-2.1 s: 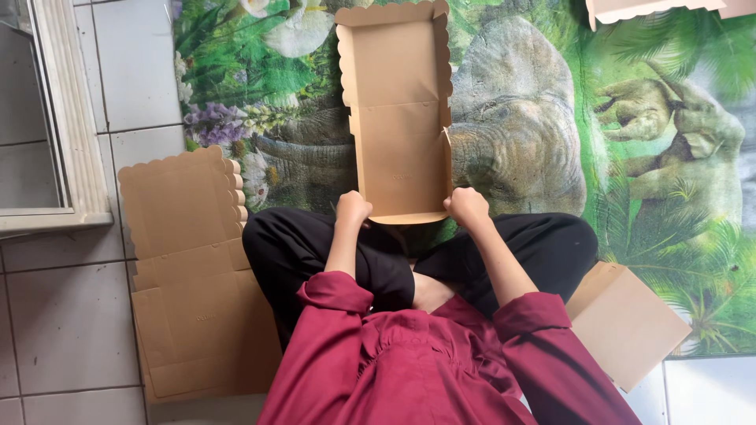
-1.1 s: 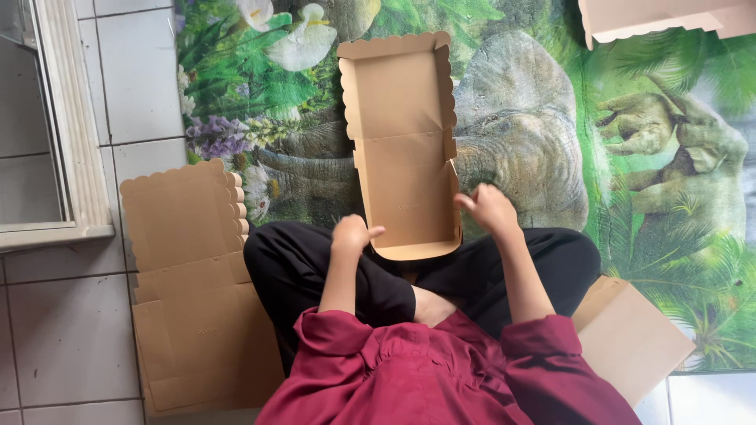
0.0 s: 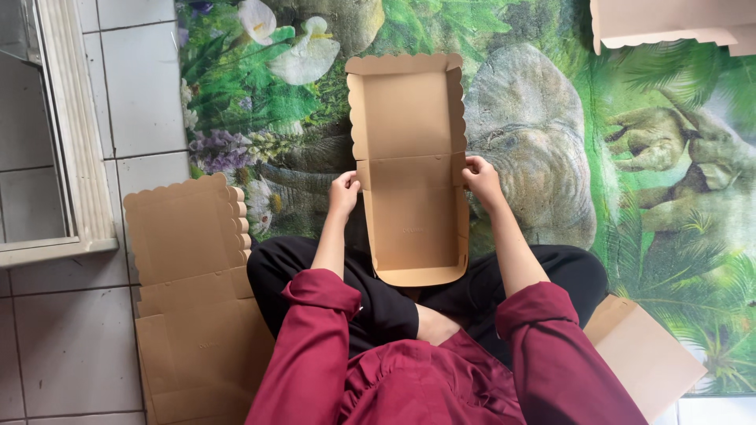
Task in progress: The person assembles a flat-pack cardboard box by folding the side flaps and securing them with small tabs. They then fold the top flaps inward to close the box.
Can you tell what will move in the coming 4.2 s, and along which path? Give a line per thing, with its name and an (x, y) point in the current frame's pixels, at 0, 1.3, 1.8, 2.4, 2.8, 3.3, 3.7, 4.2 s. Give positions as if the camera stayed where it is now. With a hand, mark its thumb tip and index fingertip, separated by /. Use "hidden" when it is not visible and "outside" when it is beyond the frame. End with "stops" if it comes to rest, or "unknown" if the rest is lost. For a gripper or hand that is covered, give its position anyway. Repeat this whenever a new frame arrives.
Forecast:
left hand: (360, 182)/(359, 171) (361, 160)/(365, 152) (371, 157)/(361, 144) (385, 193)/(386, 175) (351, 184)/(356, 177) (366, 204)/(362, 197) (362, 205)/(359, 197) (362, 205)/(356, 193)
right hand: (463, 172)/(459, 161) (453, 149)/(459, 133) (445, 184)/(439, 178) (443, 195)/(438, 178) (411, 184)/(403, 170) (381, 209)/(370, 200) (386, 217)/(371, 199) (395, 207)/(386, 192)

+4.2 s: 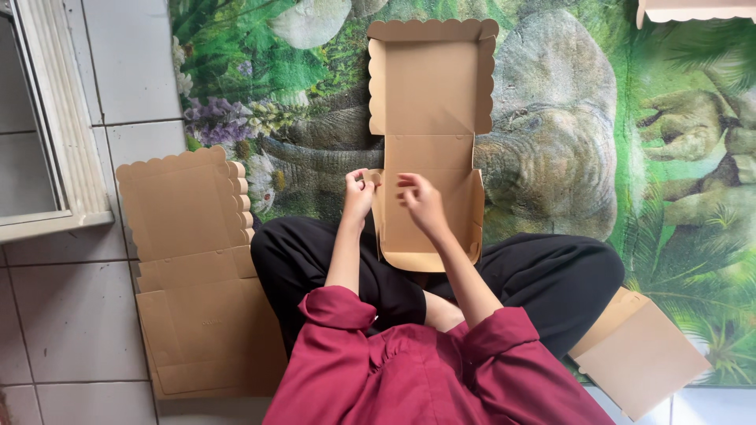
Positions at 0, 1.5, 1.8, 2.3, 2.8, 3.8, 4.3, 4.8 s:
brown cardboard box with scalloped lid: (430, 146) (430, 146) (431, 147) (434, 147) (434, 146) (433, 167) (423, 157) (425, 155)
left hand: (371, 185)/(365, 171) (392, 151)/(380, 144) (379, 159)/(379, 143) (382, 160)/(382, 145) (375, 184)/(372, 183) (387, 184)/(371, 171) (370, 168)/(371, 170) (375, 157)/(376, 159)
right hand: (408, 191)/(400, 174) (465, 142)/(472, 146) (483, 156)/(481, 143) (431, 142)/(415, 123) (398, 156)/(392, 158) (383, 182)/(389, 180) (441, 172)/(446, 162) (471, 160)/(474, 155)

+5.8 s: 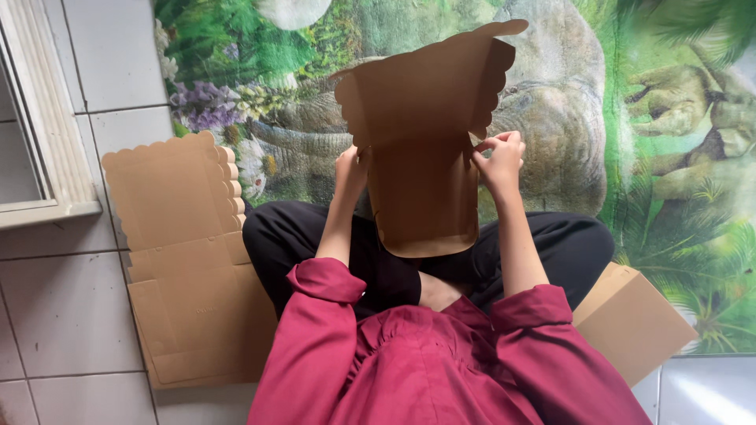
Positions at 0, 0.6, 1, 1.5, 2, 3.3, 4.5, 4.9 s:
brown cardboard box with scalloped lid: (422, 144) (426, 144) (425, 137) (425, 136) (427, 156) (429, 161) (428, 158) (426, 156)
left hand: (369, 149)/(368, 154) (384, 145)/(380, 146) (369, 154)/(372, 146) (369, 158)/(371, 147) (374, 175)/(372, 177) (372, 186)/(372, 184) (376, 170)/(367, 168) (377, 168)/(366, 168)
right hand: (472, 154)/(478, 153) (478, 155)/(482, 151) (478, 148)/(482, 144) (477, 150)/(480, 144) (473, 166)/(480, 166) (381, 174)/(384, 172) (379, 170)/(381, 165) (377, 169)/(380, 166)

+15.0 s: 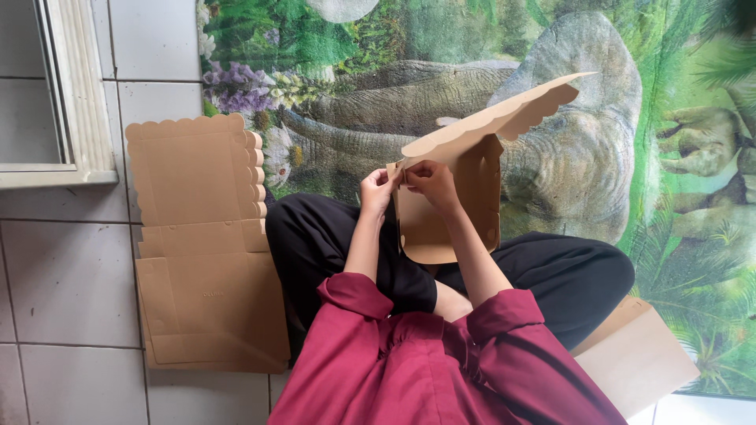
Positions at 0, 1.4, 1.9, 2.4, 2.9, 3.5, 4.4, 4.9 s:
brown cardboard box with scalloped lid: (455, 162) (453, 157) (453, 155) (453, 156) (455, 171) (454, 164) (459, 160) (463, 145)
left hand: (404, 169)/(397, 170) (398, 172)/(393, 168) (400, 170)/(393, 165) (399, 173)/(390, 178) (396, 181)/(387, 190) (396, 182)/(387, 187) (400, 174)/(393, 177) (408, 143)/(398, 147)
right hand: (405, 175)/(406, 171) (401, 179)/(402, 172) (403, 173)/(402, 171) (402, 172)/(405, 173) (404, 179)/(404, 180) (406, 178)/(405, 177) (405, 165)/(405, 163) (407, 142)/(406, 138)

